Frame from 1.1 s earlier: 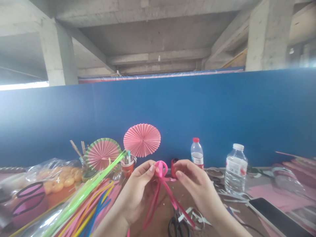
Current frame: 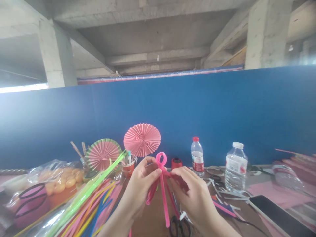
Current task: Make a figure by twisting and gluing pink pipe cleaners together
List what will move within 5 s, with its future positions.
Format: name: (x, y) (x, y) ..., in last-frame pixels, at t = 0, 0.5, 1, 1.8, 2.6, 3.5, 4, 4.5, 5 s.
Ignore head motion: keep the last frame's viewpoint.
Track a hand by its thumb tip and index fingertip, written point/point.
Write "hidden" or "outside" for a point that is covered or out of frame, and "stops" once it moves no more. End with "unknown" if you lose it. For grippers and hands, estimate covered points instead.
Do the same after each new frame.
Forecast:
pink looped pipe cleaner figure: (162, 171) (166, 174) (166, 173) (167, 174) (166, 174) (184, 202) (180, 198) (173, 180) (166, 172)
left hand: (163, 168)/(158, 164) (169, 173)/(166, 169) (168, 172)/(165, 167) (167, 171)/(160, 167) (166, 170)/(170, 173) (180, 203)/(181, 207) (174, 198)/(178, 203) (169, 183)/(173, 188) (163, 171)/(164, 173)
right hand: (173, 179)/(170, 182) (177, 177)/(173, 181) (177, 177)/(175, 185) (179, 179)/(177, 185) (178, 175)/(174, 180) (188, 183)/(188, 189) (189, 184)/(192, 196) (184, 183)/(181, 193) (180, 183)/(171, 180)

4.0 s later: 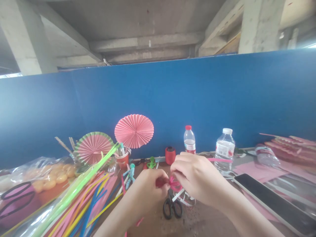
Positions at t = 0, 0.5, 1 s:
pink looped pipe cleaner figure: (171, 184) (164, 168) (156, 161)
left hand: (165, 185)/(168, 189) (159, 171)/(163, 175) (153, 161)/(154, 162)
right hand: (179, 170)/(181, 181) (173, 170)/(171, 179) (169, 170)/(160, 169)

